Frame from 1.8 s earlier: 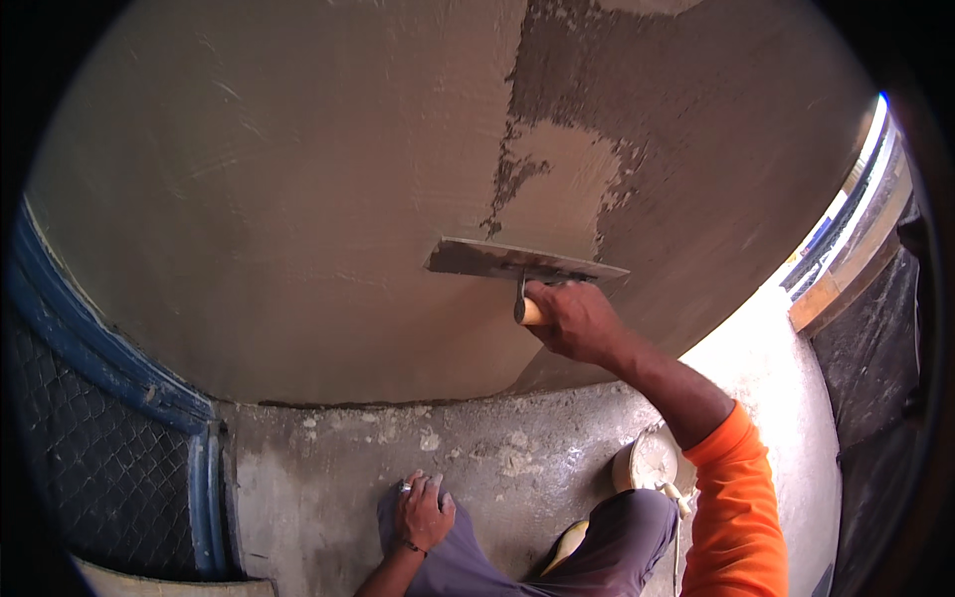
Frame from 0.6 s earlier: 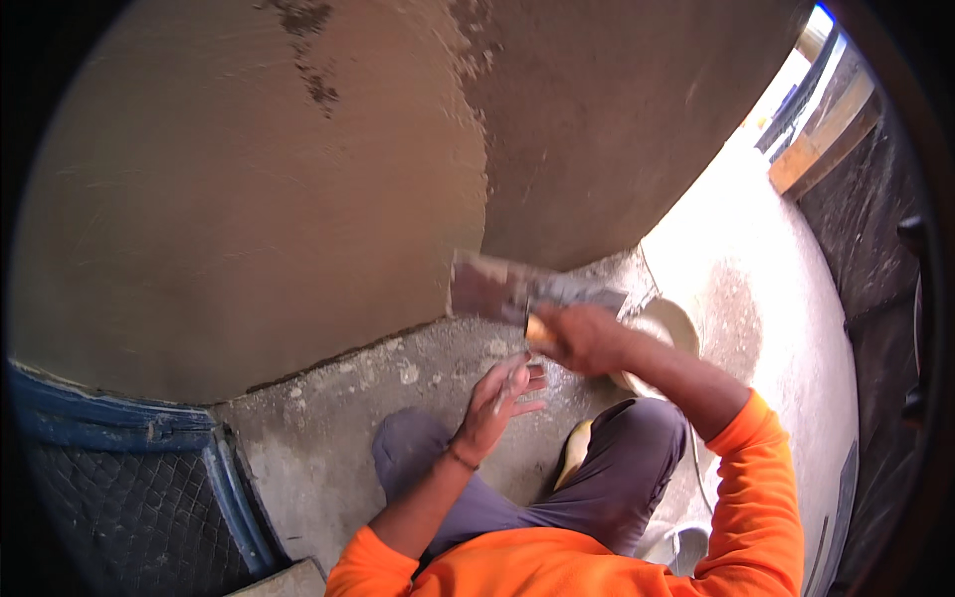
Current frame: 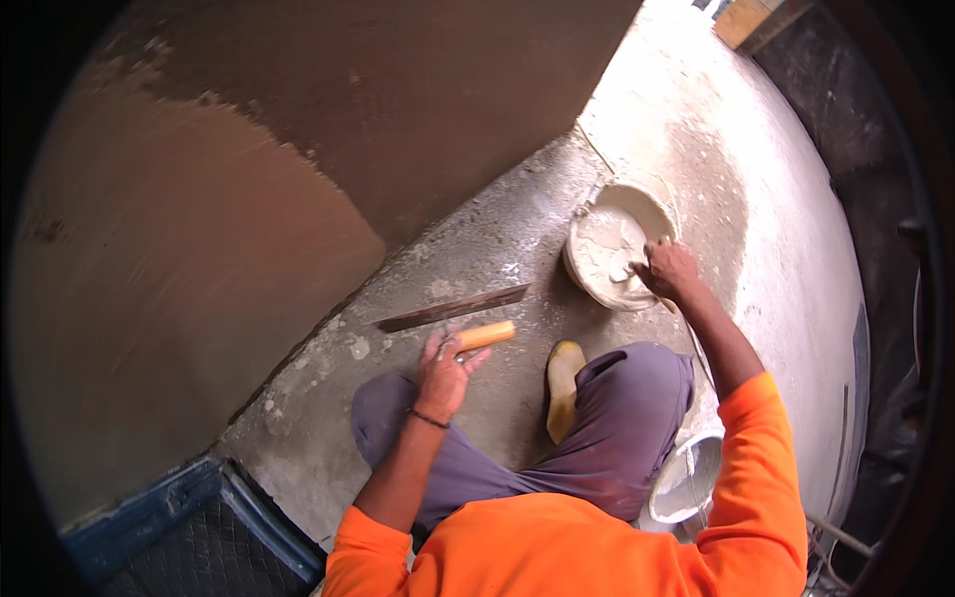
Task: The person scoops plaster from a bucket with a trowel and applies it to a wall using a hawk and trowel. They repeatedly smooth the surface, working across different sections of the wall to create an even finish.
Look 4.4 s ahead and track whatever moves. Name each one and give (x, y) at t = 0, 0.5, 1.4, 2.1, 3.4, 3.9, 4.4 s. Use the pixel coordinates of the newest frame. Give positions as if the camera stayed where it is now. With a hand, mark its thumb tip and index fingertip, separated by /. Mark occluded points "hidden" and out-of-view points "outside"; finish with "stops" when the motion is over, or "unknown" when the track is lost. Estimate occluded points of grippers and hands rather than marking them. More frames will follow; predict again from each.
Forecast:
rectangular steel finishing trowel with wooden handle: (457, 315) (456, 324) (590, 254) (579, 235) (399, 267) (366, 217) (238, 178)
small plaster-covered scooping trowel: (636, 272) (642, 258) (664, 258) (731, 240) (634, 268) hidden hidden
left hand: (457, 338)/(456, 326) (452, 341)/(450, 324) (581, 272)/(579, 247) (571, 260)/(569, 233) (403, 277)/(400, 274) (370, 235)/(363, 224) (245, 241)/(236, 197)
right hand: (629, 261)/(645, 252) (657, 272)/(655, 265) (694, 308)/(705, 292) (707, 287)/(719, 274) (643, 300)/(643, 278) (452, 252)/(423, 228) (322, 221)/(299, 191)

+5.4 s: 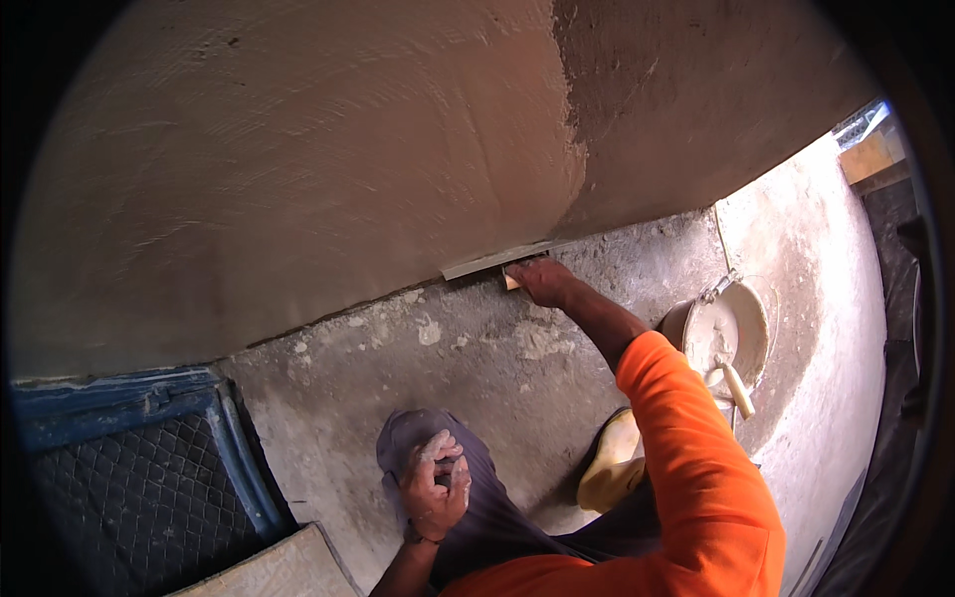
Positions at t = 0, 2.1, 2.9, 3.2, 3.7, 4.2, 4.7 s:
rectangular steel finishing trowel with wooden handle: (501, 263) hidden hidden outside hidden hidden (334, 95)
left hand: (462, 460)/(445, 432) (461, 406)/(444, 382) (455, 399)/(440, 373) (455, 404)/(439, 379) (469, 394)/(455, 371) (466, 394)/(450, 370) (465, 404)/(447, 379)

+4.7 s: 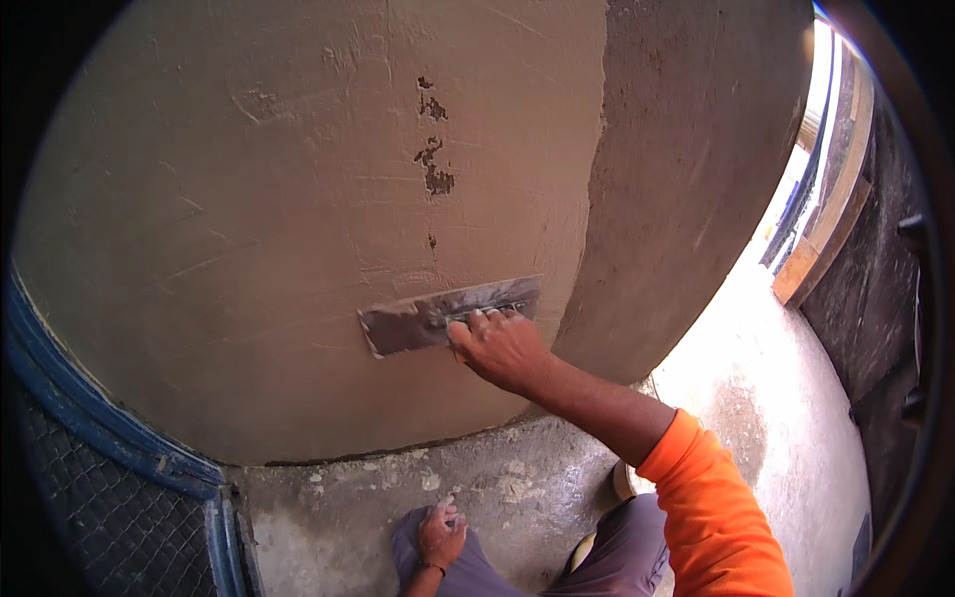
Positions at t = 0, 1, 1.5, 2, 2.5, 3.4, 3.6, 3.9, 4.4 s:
rectangular steel finishing trowel with wooden handle: (452, 315) (520, 336) (478, 166) (463, 135) (548, 148) (512, 121) (513, 9) outside hidden
left hand: (463, 520)/(451, 502) (461, 523)/(449, 504) (462, 518)/(451, 499) (460, 517)/(448, 499) (458, 517)/(447, 500) (422, 588)/(404, 564) outside outside outside
right hand: (460, 335)/(469, 328) (520, 366)/(530, 358) (474, 240)/(507, 227) (439, 175)/(467, 192) (540, 236)/(561, 226) (525, 161)/(538, 149) (537, 28)/(552, 28) outside unknown

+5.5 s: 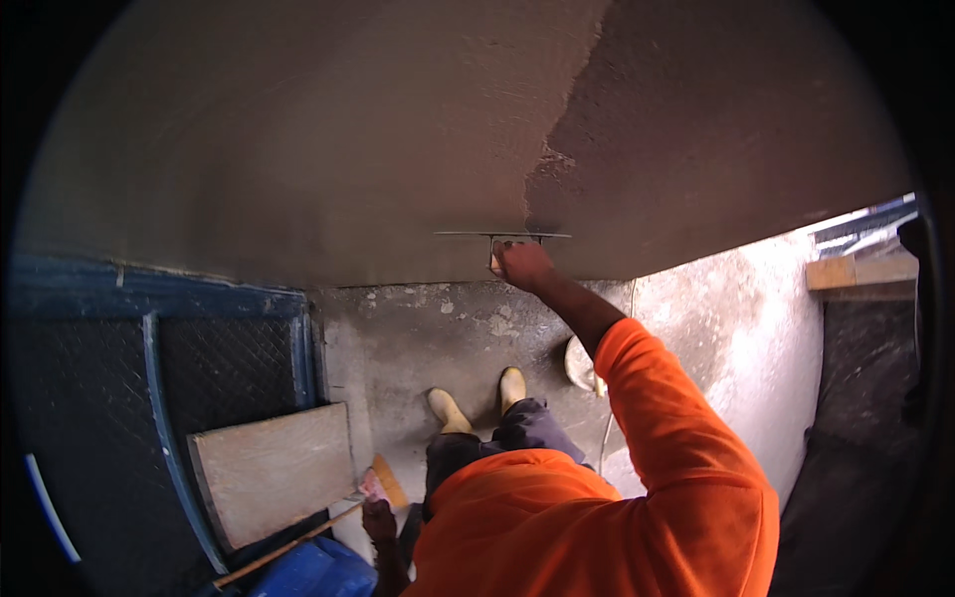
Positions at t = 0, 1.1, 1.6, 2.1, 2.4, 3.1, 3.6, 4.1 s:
rectangular steel finishing trowel with wooden handle: (506, 239) (560, 90) (519, 236) (516, 261) (490, 241) (487, 71) hidden hidden
left hand: (378, 500)/(378, 500) (379, 452)/(374, 449) (398, 511)/(389, 502) (401, 504)/(395, 497) (403, 518)/(397, 512) (387, 433)/(378, 432) (384, 401)/(371, 399) (384, 394)/(371, 395)
right hand: (498, 268)/(503, 252) (527, 197)/(569, 170) (511, 270)/(518, 253) (508, 288)/(515, 273) (484, 271)/(491, 258) (465, 155)/(507, 128) unknown

